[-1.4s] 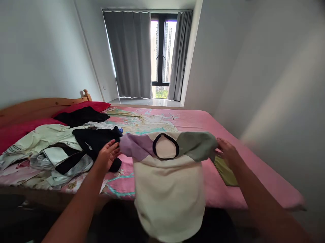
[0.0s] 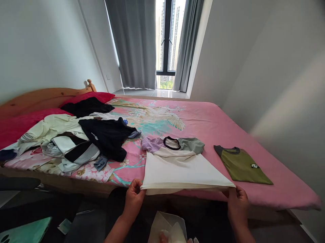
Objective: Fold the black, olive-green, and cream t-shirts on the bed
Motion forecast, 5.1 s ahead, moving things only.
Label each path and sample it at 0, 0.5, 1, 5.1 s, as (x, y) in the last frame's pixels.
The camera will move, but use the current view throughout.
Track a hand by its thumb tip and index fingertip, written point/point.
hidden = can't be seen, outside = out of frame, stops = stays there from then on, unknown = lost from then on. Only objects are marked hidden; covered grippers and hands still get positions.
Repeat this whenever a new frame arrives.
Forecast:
cream t-shirt with purple and green sleeves: (178, 167) (177, 167) (186, 146) (168, 153)
left hand: (147, 184)/(142, 188) (150, 183)/(148, 184) (105, 135)/(107, 128) (143, 119)/(143, 120)
right hand: (229, 183)/(229, 184) (220, 177)/(221, 177) (293, 141)/(280, 128) unknown

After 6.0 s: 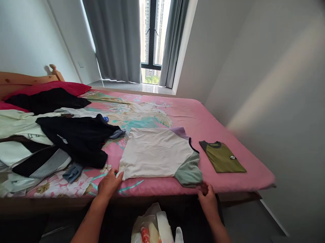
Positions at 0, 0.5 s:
right hand: (198, 187)/(202, 182) (195, 186)/(195, 190)

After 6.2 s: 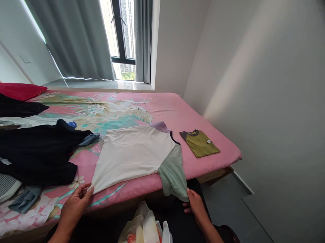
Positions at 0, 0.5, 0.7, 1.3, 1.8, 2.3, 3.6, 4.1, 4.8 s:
cream t-shirt with purple and green sleeves: (138, 154) (136, 158) (137, 162) (136, 155) (137, 149) (139, 150) (137, 149) (136, 153) (139, 156)
left hand: (93, 186)/(90, 184) (90, 194)/(89, 189) (90, 202)/(89, 197) (86, 180)/(87, 178) (94, 174)/(93, 174) (98, 172)/(94, 168) (100, 165)/(99, 172) (97, 177)/(89, 184) (96, 180)/(90, 189)

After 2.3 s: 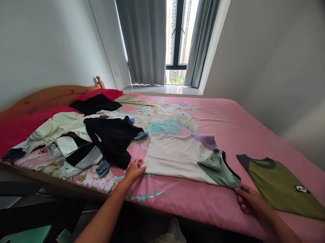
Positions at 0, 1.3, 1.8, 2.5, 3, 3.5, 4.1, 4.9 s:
cream t-shirt with purple and green sleeves: (183, 158) (180, 157) (181, 162) (182, 166) (180, 164) (181, 164) (180, 163) (182, 160)
left hand: (145, 166)/(142, 160) (148, 161)/(145, 165) (145, 171)/(138, 173) (144, 173)/(138, 178) (144, 171)/(139, 177) (144, 170)/(143, 164) (177, 188)/(182, 183) (212, 177)/(209, 166)

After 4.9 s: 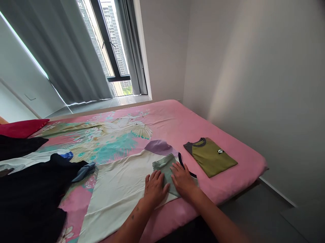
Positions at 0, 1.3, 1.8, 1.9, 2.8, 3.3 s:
left hand: (168, 185)/(165, 174) (158, 175)/(156, 166) (151, 172)/(153, 162) (150, 172)/(155, 163) (163, 181)/(165, 170) (164, 183)/(163, 170)
right hand: (173, 175)/(170, 167) (172, 160)/(171, 159) (165, 190)/(162, 189) (166, 192)/(161, 191) (174, 185)/(174, 174) (171, 192)/(173, 177)

